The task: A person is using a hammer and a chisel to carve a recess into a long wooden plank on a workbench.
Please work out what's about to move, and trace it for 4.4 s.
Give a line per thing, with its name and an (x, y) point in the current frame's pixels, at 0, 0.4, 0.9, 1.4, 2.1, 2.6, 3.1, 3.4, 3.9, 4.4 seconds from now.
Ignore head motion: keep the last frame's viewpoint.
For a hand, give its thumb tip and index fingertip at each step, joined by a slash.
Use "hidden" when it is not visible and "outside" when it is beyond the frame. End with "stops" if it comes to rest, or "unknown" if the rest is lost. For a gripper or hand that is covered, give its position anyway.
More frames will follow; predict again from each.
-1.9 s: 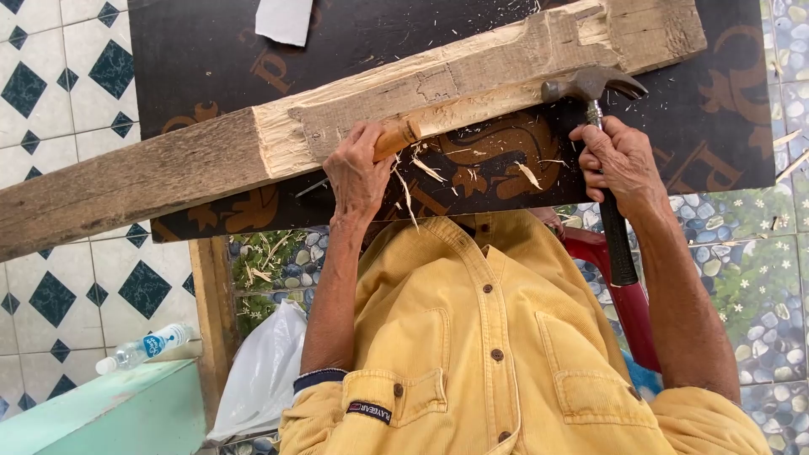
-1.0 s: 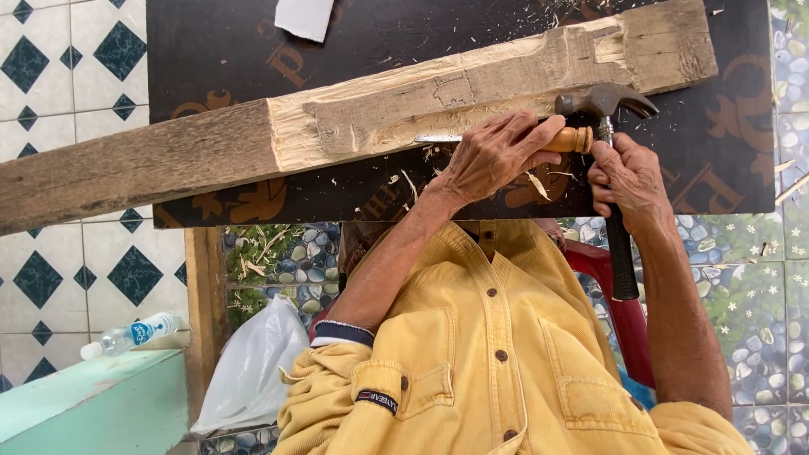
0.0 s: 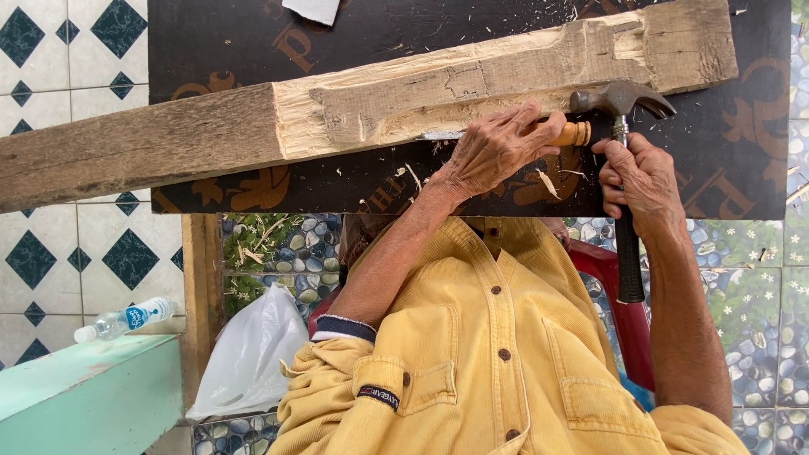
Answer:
claw hammer with black grip: (623, 155) (622, 157) (637, 184) (623, 190) (621, 188) (633, 185) (668, 170) (652, 176) (648, 169) (613, 184)
chisel with wooden handle: (512, 134) (507, 134) (505, 133) (502, 131) (498, 128) (496, 126) (495, 124) (493, 124) stops
left hand: (560, 143)/(558, 118) (556, 140)/(546, 123) (550, 141)/(542, 122) (548, 141)/(542, 119) (547, 132)/(541, 108) (545, 128)/(536, 107) (546, 127)/(539, 105) (539, 125)/(535, 105) (539, 125)/(533, 100) (537, 122)/(529, 99)
right hand: (608, 142)/(598, 151) (608, 143)/(597, 153) (631, 167)/(610, 177) (621, 174)/(603, 182) (615, 173)/(601, 185) (629, 169)/(611, 178) (668, 153)/(651, 160) (648, 158)/(629, 167) (644, 152)/(630, 158) (602, 167)/(591, 180)

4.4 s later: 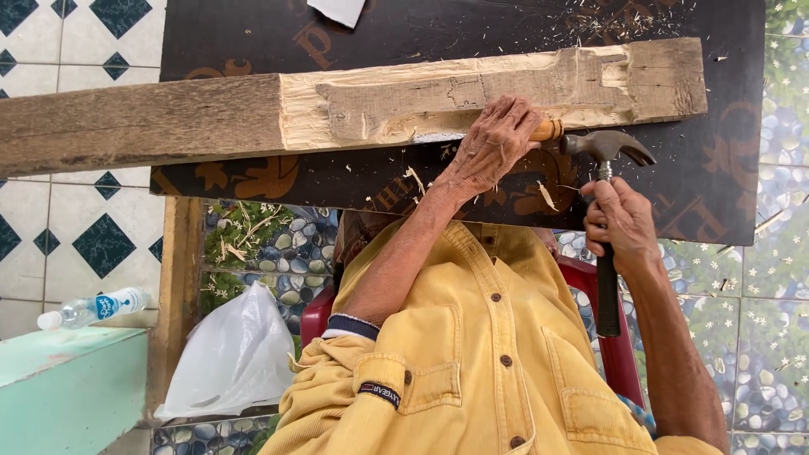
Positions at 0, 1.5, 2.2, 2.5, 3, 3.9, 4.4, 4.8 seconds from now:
claw hammer with black grip: (605, 200) (622, 186) (632, 180) (615, 186) (620, 177) (608, 179) stops
left hand: (538, 138)/(533, 116) (535, 138)/(532, 113) (526, 129)/(529, 115) (519, 122)/(527, 110) (524, 128)/(528, 111) (535, 133)/(528, 124) (423, 42)/(444, 43) (439, 100)/(442, 90)
right hand: (596, 183)/(585, 195) (619, 170)/(608, 179) (633, 163)/(619, 177) (610, 172)/(599, 182) (617, 164)/(607, 174) (595, 163)/(588, 175) stops

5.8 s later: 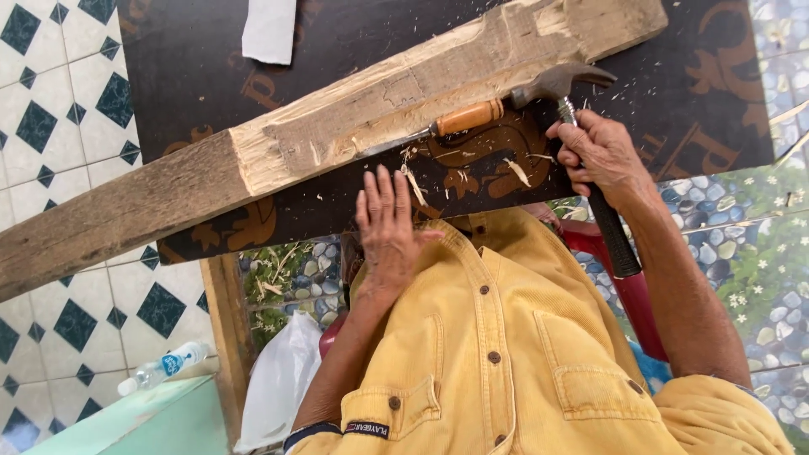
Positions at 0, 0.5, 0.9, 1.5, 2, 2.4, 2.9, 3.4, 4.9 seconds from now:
left hand: (448, 232)/(401, 172) (329, 128)/(388, 99) (338, 80)/(389, 44) (437, 229)/(461, 206) (406, 267)/(399, 252) (477, 128)/(459, 99) (482, 110)/(466, 84) (485, 115)/(469, 90) (483, 111)/(462, 84)
right hand: (560, 123)/(552, 130) (555, 127)/(550, 138) (552, 129)/(551, 140) (564, 127)/(555, 135) (561, 126)/(555, 132) (562, 124)/(551, 134) (553, 126)/(547, 139) (583, 118)/(569, 130) (569, 118)/(557, 128)

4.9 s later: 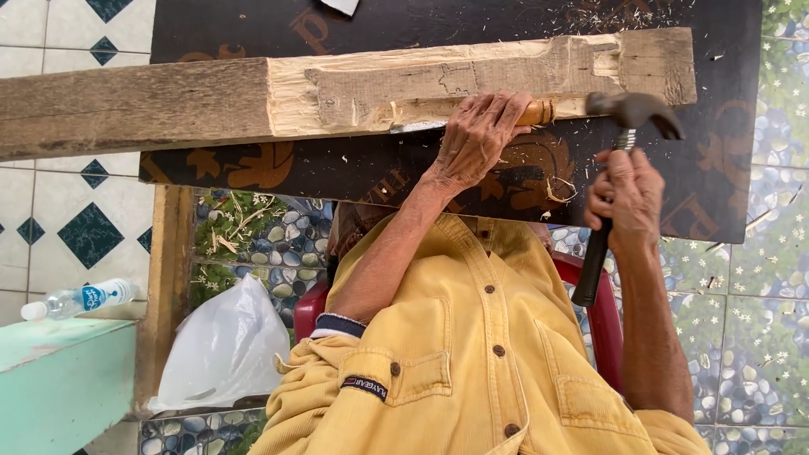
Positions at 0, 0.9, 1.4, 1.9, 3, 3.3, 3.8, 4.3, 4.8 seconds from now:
claw hammer with black grip: (617, 167) (586, 171) (584, 172) (591, 170) (628, 180) (622, 180) (589, 190) (603, 185) (591, 186)
chisel with wooden handle: (478, 120) (489, 126) (495, 134) (493, 133) (489, 126) (488, 127) (482, 123) stops
left hand: (530, 125)/(526, 93) (546, 141)/(537, 118) (551, 158)/(553, 124) (547, 153)/(549, 118) (542, 141)/(538, 106) (539, 137)/(536, 112) (537, 134)/(527, 116) (537, 134)/(528, 114) (530, 127)/(526, 111)
right hand: (616, 153)/(601, 159) (582, 159)/(568, 166) (581, 159)/(564, 167) (590, 157)/(573, 164) (631, 171)/(611, 172) (628, 172)/(606, 177) (588, 178)/(571, 185) (609, 170)/(589, 178) (592, 171)/(574, 179)

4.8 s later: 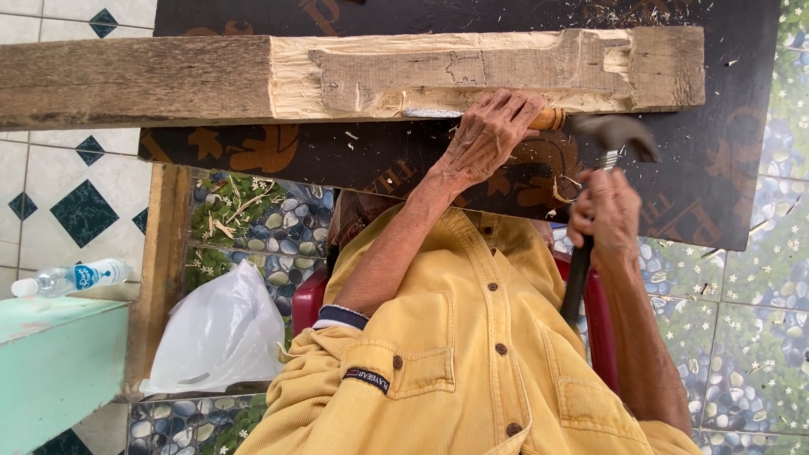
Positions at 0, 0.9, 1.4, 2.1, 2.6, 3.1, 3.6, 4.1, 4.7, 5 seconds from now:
claw hammer with black grip: (599, 187) (605, 182) (588, 183) (628, 170) (607, 168) (590, 173) (610, 165) (625, 159) (585, 166) (578, 164)
chisel with wooden handle: (488, 116) (484, 115) (483, 113) (481, 113) (481, 112) (475, 111) (475, 109) (471, 110) stops
left hand: (541, 125)/(538, 107) (531, 117)/(533, 95) (526, 120)/(535, 91) (525, 118)/(530, 90) (527, 118)/(530, 89) (509, 108)/(521, 88) (517, 111)/(522, 87) (504, 105)/(518, 83) stops
right hand: (602, 172)/(583, 180) (608, 167)/(593, 176) (586, 166)/(572, 180) (631, 156)/(614, 164) (599, 152)/(589, 159) (584, 157)/(574, 170) (611, 149)/(597, 158) (626, 143)/(612, 152) (579, 152)/(570, 165) (571, 148)/(563, 162)

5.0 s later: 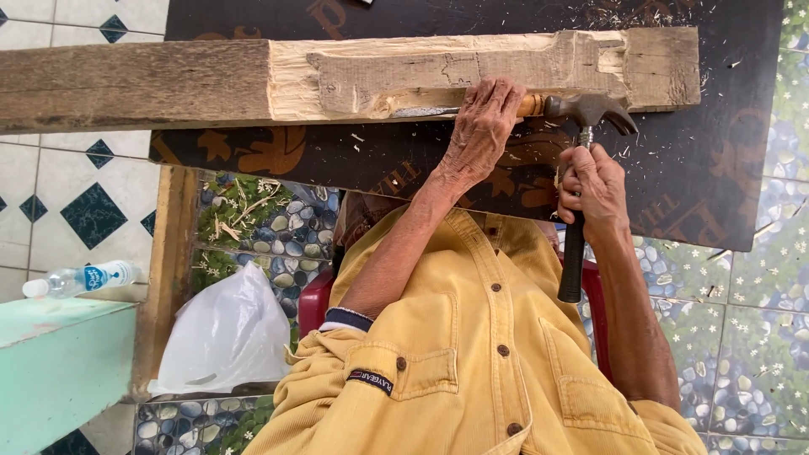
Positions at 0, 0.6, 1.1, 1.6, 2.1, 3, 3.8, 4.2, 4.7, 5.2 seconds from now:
claw hammer with black grip: (582, 164) (584, 164) (583, 168) (604, 171) (644, 179) (645, 177) (645, 176) (647, 179) (650, 190) (696, 184)
chisel with wooden handle: (470, 109) (471, 125) (476, 128) (476, 128) (476, 128) (557, 126) (556, 126) (551, 121) stops
long carved wooden plank: (355, 78) (355, 78) (355, 83) (357, 87) (431, 96) (433, 89) stops
left hand: (505, 109)/(521, 83) (525, 140)/(529, 120) (312, 135)/(262, 34) (313, 128)/(264, 38) (408, 145)/(381, 58) (598, 136)/(606, 111) (598, 137)/(605, 110) (593, 135)/(604, 106) (600, 133)/(599, 104) (589, 134)/(586, 107)
right hand: (575, 148)/(566, 162) (579, 149)/(564, 150) (576, 153)/(565, 154) (593, 161)/(578, 158) (634, 169)/(623, 163) (638, 163)/(624, 159) (638, 161)/(626, 156) (643, 164)/(626, 161) (648, 181)/(629, 178) (690, 182)/(673, 172)

